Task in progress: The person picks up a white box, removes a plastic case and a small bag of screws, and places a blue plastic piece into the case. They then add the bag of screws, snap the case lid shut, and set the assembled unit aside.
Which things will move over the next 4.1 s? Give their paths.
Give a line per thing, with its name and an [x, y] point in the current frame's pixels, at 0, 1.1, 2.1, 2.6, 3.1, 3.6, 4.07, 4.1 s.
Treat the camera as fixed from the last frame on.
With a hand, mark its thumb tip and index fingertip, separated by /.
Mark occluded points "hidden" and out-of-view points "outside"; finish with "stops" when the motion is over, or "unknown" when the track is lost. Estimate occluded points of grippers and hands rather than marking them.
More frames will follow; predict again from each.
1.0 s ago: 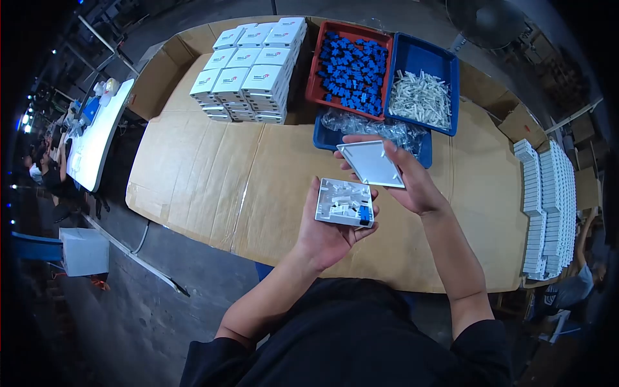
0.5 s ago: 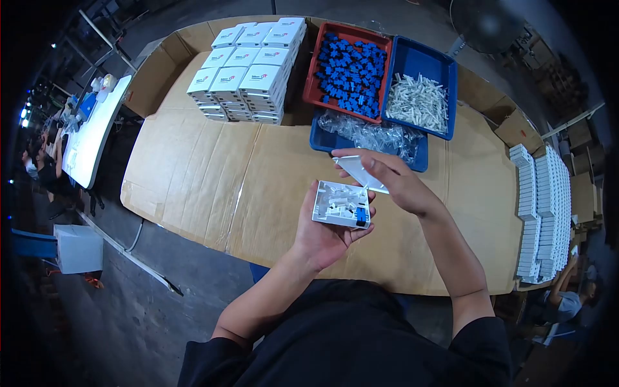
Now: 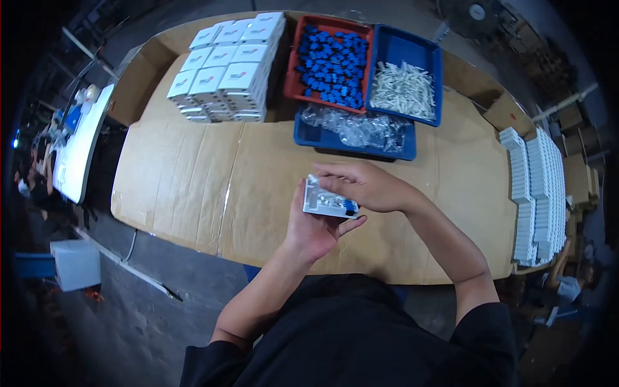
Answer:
white plastic case lid: [327, 183] [336, 189] stops
left hand: [302, 178]/[341, 177] [316, 179]/[349, 181] [318, 179]/[352, 178] [318, 181]/[347, 181] [320, 182]/[347, 185] [315, 179]/[348, 180] stops
right hand: [323, 181]/[312, 175] [321, 186]/[338, 200] [331, 181]/[324, 183] [328, 183]/[326, 193] [325, 184]/[331, 202] [337, 177]/[325, 179] [332, 183]/[322, 181] [331, 183]/[322, 181]

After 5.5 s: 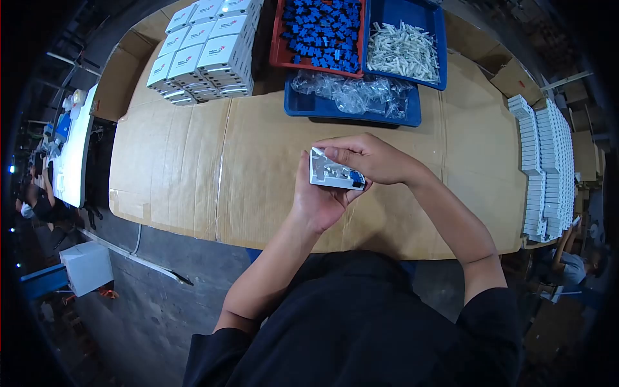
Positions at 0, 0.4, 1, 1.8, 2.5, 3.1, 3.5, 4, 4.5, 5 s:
white plastic case base with blue connector: [336, 173] [336, 177] [335, 183] [326, 192] [344, 186] [364, 175] [362, 167] [358, 186] [356, 186] [347, 185]
white plastic case lid: [333, 159] [334, 161] [334, 168] [333, 187] [352, 183] [366, 166] [364, 157] [357, 177] [355, 179] [344, 179]
left hand: [309, 150]/[346, 148] [310, 151]/[345, 149] [310, 157]/[343, 158] [305, 158]/[337, 160] [362, 206]/[354, 155] [348, 189]/[334, 144] [349, 182]/[336, 155] [351, 199]/[348, 172] [350, 201]/[345, 170] [345, 196]/[345, 174]
right hand: [325, 156]/[316, 152] [325, 156]/[318, 161] [329, 166]/[318, 163] [334, 209]/[323, 165] [349, 204]/[360, 149] [368, 185]/[370, 157] [374, 179]/[376, 157] [362, 201]/[362, 175] [362, 198]/[362, 176] [354, 194]/[354, 167]

